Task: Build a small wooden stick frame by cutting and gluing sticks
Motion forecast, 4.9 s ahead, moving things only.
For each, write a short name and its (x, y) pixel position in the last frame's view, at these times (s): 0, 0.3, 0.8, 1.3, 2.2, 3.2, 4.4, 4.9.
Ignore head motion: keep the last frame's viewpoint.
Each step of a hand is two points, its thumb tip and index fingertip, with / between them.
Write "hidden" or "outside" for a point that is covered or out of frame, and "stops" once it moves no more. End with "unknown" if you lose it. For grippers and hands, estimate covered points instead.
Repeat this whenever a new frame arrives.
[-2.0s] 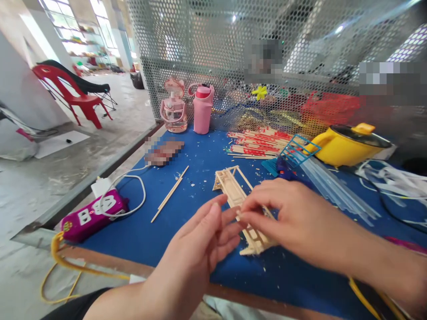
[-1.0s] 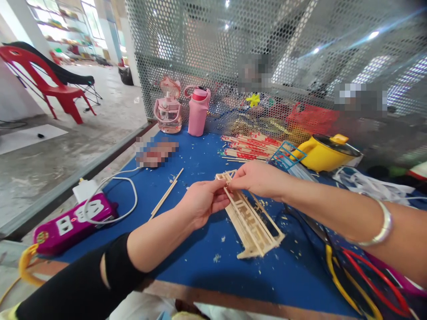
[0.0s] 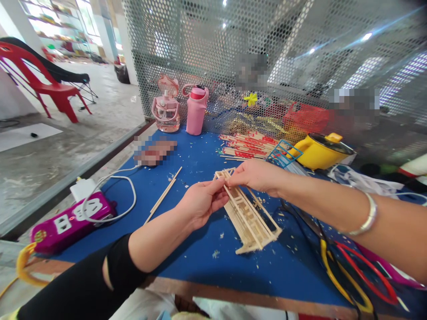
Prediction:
wooden stick frame: (247, 211) (247, 211) (246, 212) (246, 211) (245, 211) (246, 211) (254, 230) (254, 231)
left hand: (223, 180)/(229, 182) (223, 180)/(230, 183) (224, 179)/(232, 182) (219, 176)/(229, 180) (214, 177)/(228, 183) (222, 181)/(230, 184) (214, 195)/(226, 191) (216, 203)/(223, 196)
right hand: (227, 184)/(238, 190) (228, 184)/(239, 189) (227, 180)/(239, 190) (243, 175)/(243, 177) (241, 186)/(226, 187) (232, 187)/(227, 191) (295, 232)/(295, 240) unknown

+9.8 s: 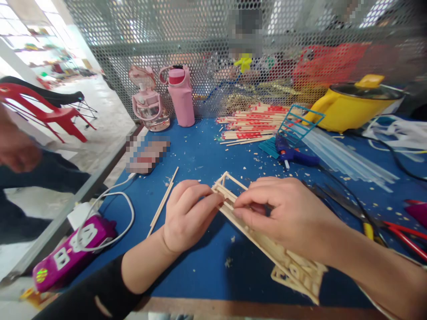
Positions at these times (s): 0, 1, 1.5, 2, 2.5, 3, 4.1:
wooden stick frame: (268, 239) (269, 237) (270, 234) (270, 233) (258, 233) (251, 230) (266, 227)
left hand: (218, 201)/(224, 197) (218, 205)/(224, 201) (220, 203)/(225, 201) (219, 204)/(225, 201) (209, 215)/(216, 216) (200, 218)/(208, 215) (221, 221)/(227, 218)

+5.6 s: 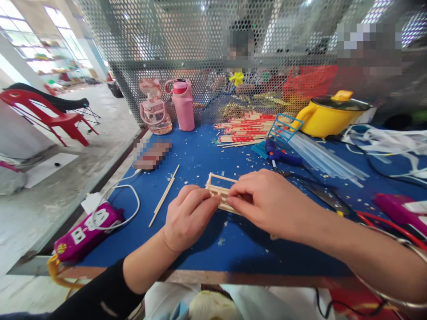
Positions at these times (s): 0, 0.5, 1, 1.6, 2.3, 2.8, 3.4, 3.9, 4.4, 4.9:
wooden stick frame: (242, 204) (242, 204) (243, 204) (244, 204) (235, 188) (228, 172) (227, 173) (234, 158) (233, 161) (232, 175)
left hand: (215, 203)/(220, 198) (214, 200)/(220, 196) (214, 202)/(223, 195) (214, 201)/(223, 195) (212, 173)/(210, 177) (206, 171)/(204, 176) (207, 169)/(206, 174) (229, 146)/(226, 145) (223, 149)/(219, 146) (210, 166)/(210, 169)
right hand: (229, 197)/(232, 207) (232, 195)/(234, 206) (232, 194)/(235, 206) (232, 192)/(233, 202) (290, 198)/(281, 189) (266, 194)/(259, 176) (253, 177)/(246, 152) (238, 196)/(242, 159) (242, 187)/(235, 158) (267, 159)/(261, 145)

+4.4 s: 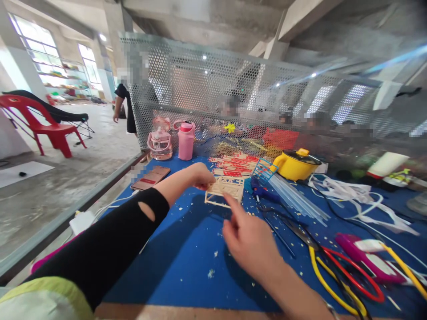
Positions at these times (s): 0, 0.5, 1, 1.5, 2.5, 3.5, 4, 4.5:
wooden stick frame: (225, 191) (223, 204) (226, 230) (228, 229) (229, 228) (233, 217) (208, 232) hidden
short wooden stick piece: hidden hidden hidden hidden hidden (282, 248) (266, 284) (272, 215)
left hand: (217, 180)/(214, 178) (205, 194)/(204, 197) (213, 202)/(213, 205) (209, 207)/(213, 189) (196, 209)/(191, 203) (207, 208)/(205, 203) (204, 199)/(200, 195) unknown
right hand: (232, 214)/(227, 189) (252, 193)/(247, 181) (221, 203)/(219, 201) (221, 202)/(219, 206) (228, 207)/(221, 204) (280, 250)/(277, 246) (265, 266)/(260, 276) (270, 212)/(268, 214)

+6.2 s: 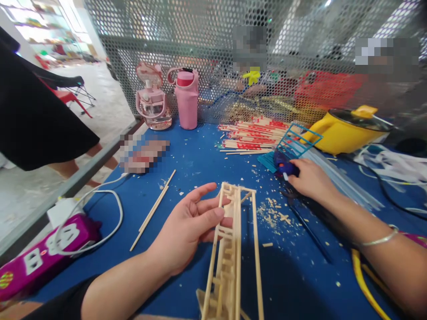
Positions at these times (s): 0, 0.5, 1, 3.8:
wooden stick frame: (232, 256) (238, 257) (251, 260) (250, 258)
dark blue hot glue gun: (288, 167) hidden hidden (307, 248)
left hand: (228, 208)/(217, 186) (230, 209)/(230, 218) (235, 214)/(232, 230) (236, 214)/(231, 233)

